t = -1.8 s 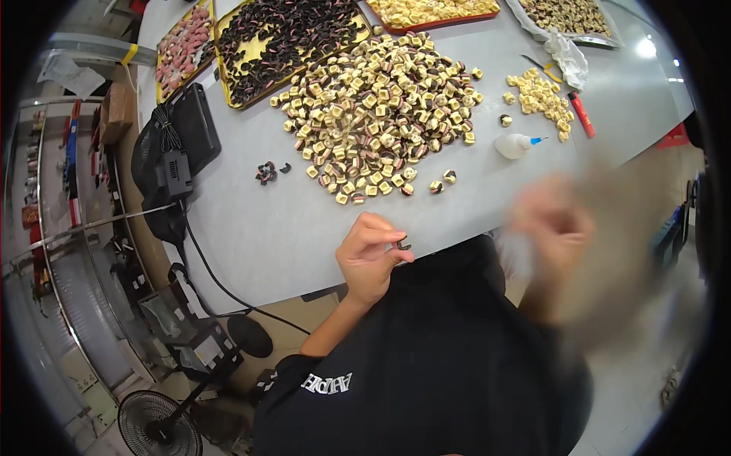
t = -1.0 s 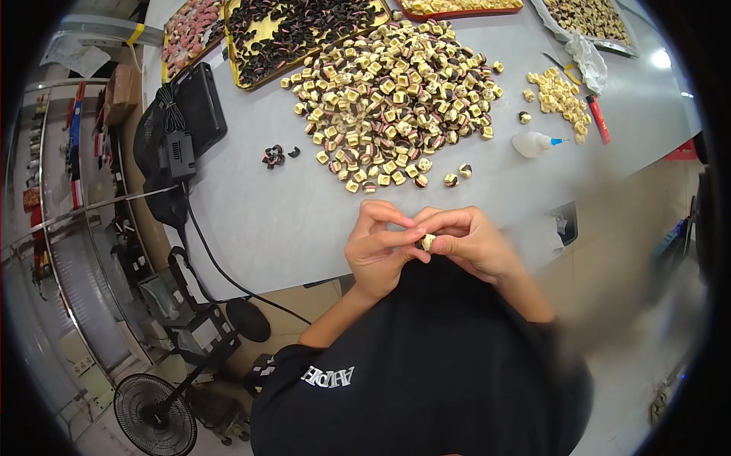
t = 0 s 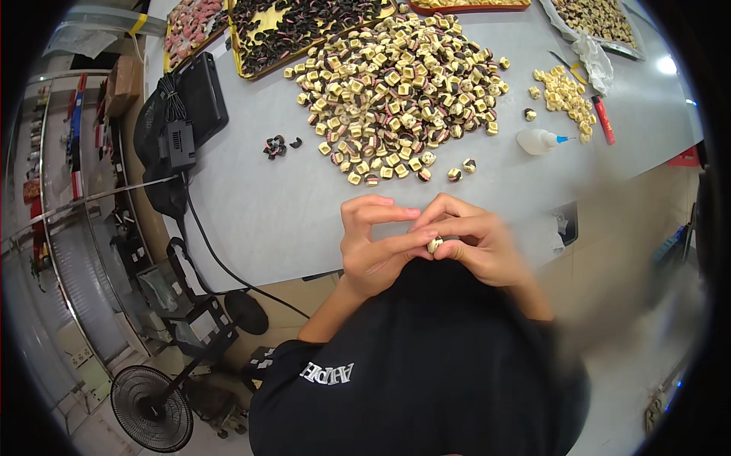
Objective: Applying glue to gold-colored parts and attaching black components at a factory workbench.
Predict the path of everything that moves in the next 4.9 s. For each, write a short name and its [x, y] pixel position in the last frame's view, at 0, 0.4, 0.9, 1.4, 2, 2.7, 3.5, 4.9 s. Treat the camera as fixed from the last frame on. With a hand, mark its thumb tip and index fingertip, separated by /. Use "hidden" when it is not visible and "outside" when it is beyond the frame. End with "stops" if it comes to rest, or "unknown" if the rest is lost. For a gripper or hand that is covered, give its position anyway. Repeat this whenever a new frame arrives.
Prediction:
glue bottle with blue nozzle: [538, 140] [538, 140] [538, 140] [538, 140] [538, 140] [541, 151] [488, 171] [496, 189]
black curved clip: [432, 245] [431, 252] [363, 133] hidden hidden hidden hidden hidden
small gold part: [436, 245] [434, 249] [366, 126] hidden hidden hidden hidden hidden
black curved clip: hidden hidden hidden [272, 152] [272, 153] [304, 164] [408, 195] [428, 231]
left hand: [430, 247]/[429, 229] [431, 249]/[433, 236] [382, 152]/[354, 125] [278, 162]/[265, 148] [271, 158]/[265, 151] [291, 176]/[301, 156] [398, 201]/[401, 180] [436, 251]/[423, 222]
right hand: [435, 252]/[420, 240] [434, 255]/[418, 245] [499, 178]/[488, 169] [582, 169]/[585, 155] [571, 162]/[574, 150] [533, 152]/[544, 128] [508, 175]/[490, 160] [519, 186]/[491, 172]

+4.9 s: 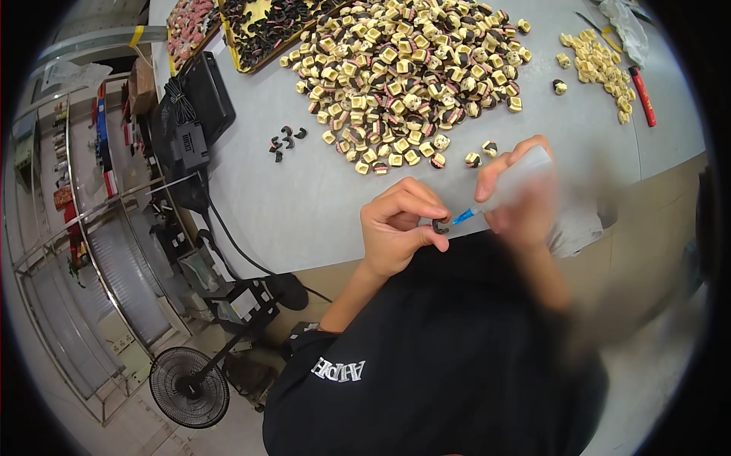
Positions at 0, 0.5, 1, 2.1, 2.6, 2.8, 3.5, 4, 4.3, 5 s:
glue bottle with blue nozzle: [517, 181] [524, 177] [520, 180] [560, 122] stops
black curved clip: [441, 226] [436, 224] hidden [422, 213] [422, 215] [427, 211] [428, 218] [446, 230] [464, 208] [478, 184]
small gold part: hidden hidden hidden hidden hidden hidden [479, 211] [455, 229] [464, 216] [487, 182]
right hand: [544, 180]/[513, 159] [547, 178]/[520, 159] [546, 177]/[518, 162] [571, 134]/[596, 119] [593, 77]/[602, 67] [642, 109]/[652, 98] [484, 221]/[489, 194] [461, 232]/[459, 196] [465, 226]/[455, 193] [502, 185]/[473, 167]

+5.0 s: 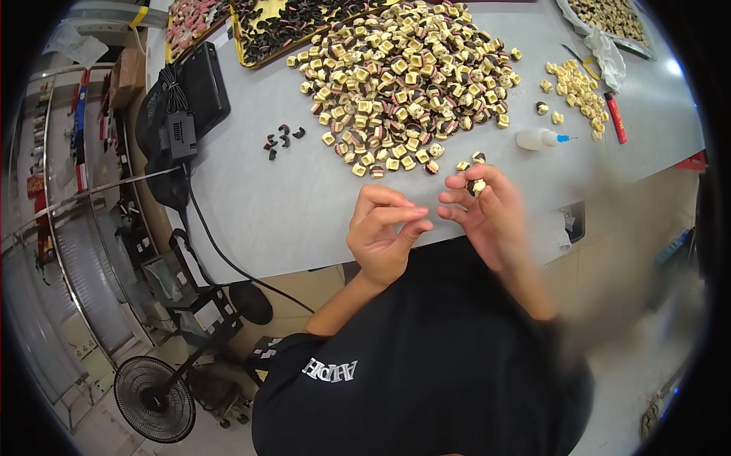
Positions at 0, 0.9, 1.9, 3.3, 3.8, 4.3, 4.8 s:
glue bottle with blue nozzle: [537, 139] [537, 139] [537, 139] [551, 145] [529, 154] [506, 174] [511, 181]
black curved clip: [471, 187] [452, 202] [447, 208] hidden hidden hidden hidden
small gold part: [479, 186] [459, 203] [453, 211] hidden hidden hidden hidden
black curved clip: hidden hidden hidden [291, 170] [393, 200] [420, 216] [421, 214]
left hand: [434, 223]/[421, 211] [435, 223]/[421, 211] [412, 216]/[406, 210] [297, 171]/[293, 163] [383, 198]/[396, 187] [409, 216]/[427, 198] [427, 224]/[424, 197]
right hand: [493, 188]/[466, 173] [466, 206]/[447, 188] [459, 216]/[449, 191] [542, 150]/[561, 128] [525, 163]/[540, 135] [525, 178]/[508, 151] [535, 179]/[515, 154]

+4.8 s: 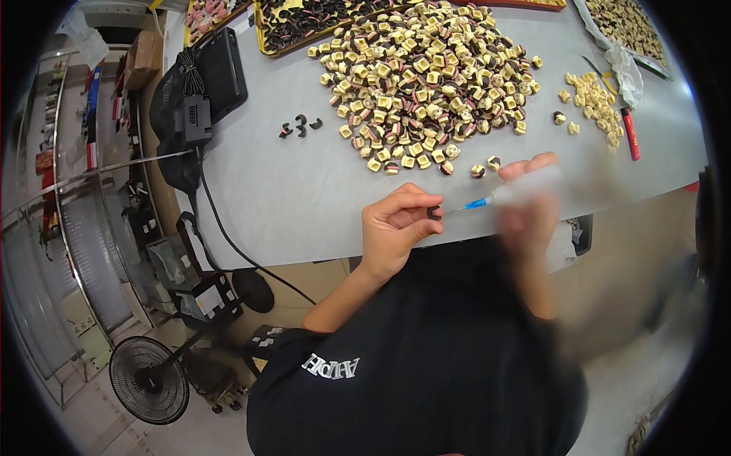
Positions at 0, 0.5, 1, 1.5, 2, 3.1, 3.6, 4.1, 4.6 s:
glue bottle with blue nozzle: [523, 188] [515, 196] [512, 195] [517, 195] [517, 200] [581, 162] [565, 151] stops
black curved clip: [433, 213] [437, 228] [438, 229] [439, 230] [439, 228] [427, 222] [423, 219] [432, 229] [443, 238]
small gold part: [573, 128] [573, 128] [573, 128] [573, 128] [573, 128] [573, 128] [571, 129] [577, 263] [452, 236]
left hand: [438, 224]/[437, 197] [450, 246]/[438, 216] [451, 251]/[439, 219] [450, 246]/[440, 218] [453, 250]/[438, 219] [440, 240]/[426, 213] [436, 236]/[424, 210] [446, 250]/[436, 220] [453, 258]/[445, 227]
right hand: [548, 188]/[529, 161] [543, 195]/[517, 173] [537, 195]/[515, 176] [541, 195]/[521, 177] [539, 204]/[518, 175] [569, 168]/[595, 157] [585, 147]/[587, 133] [572, 258]/[587, 242] [460, 238]/[462, 203]

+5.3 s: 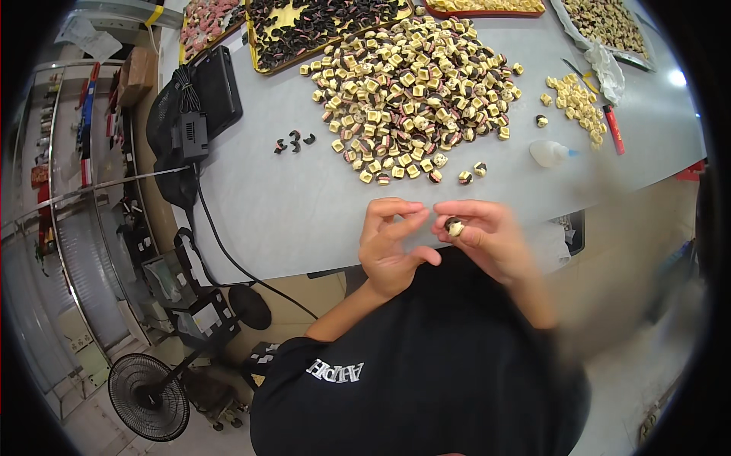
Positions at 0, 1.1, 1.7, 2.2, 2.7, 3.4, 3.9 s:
glue bottle with blue nozzle: [549, 154] [549, 154] [549, 154] [550, 148] [544, 169] [486, 194] [484, 195]
black curved clip: hidden [283, 144] [294, 162] [297, 183] [378, 197] [415, 216] [417, 216]
left hand: [445, 262]/[429, 218] [298, 161]/[290, 144] [301, 167]/[293, 153] [285, 191]/[288, 175] [384, 208]/[372, 190] [415, 221]/[408, 187] [420, 224]/[410, 186]
right hand: [458, 230]/[441, 212] [558, 176]/[565, 153] [587, 190]/[594, 178] [556, 156]/[576, 139] [554, 183]/[550, 152] [503, 192]/[490, 175] [497, 193]/[482, 176]

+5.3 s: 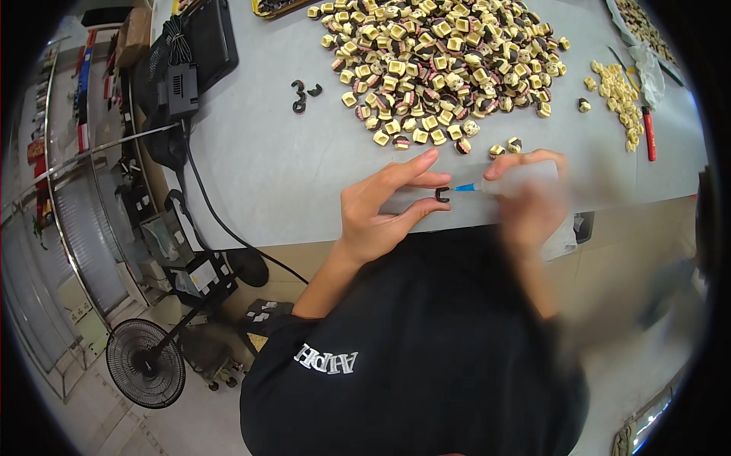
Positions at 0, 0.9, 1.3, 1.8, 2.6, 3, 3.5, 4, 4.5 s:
glue bottle with blue nozzle: [523, 180] [594, 155] [575, 143] stops
black curved clip: hidden [429, 188] [428, 184] [427, 185] [436, 205] [436, 217] [452, 200] [463, 199] [447, 192]
small gold part: hidden hidden hidden hidden [447, 205] [445, 217] [457, 207] [468, 202] [454, 190]
right hand: [534, 177]/[523, 155] [581, 162]/[609, 154] [620, 140]/[630, 129] [622, 106]/[619, 76] [457, 212]/[456, 179] [454, 222]/[446, 190] [458, 217]/[448, 186] [467, 207]/[459, 185] [464, 193]/[445, 165]

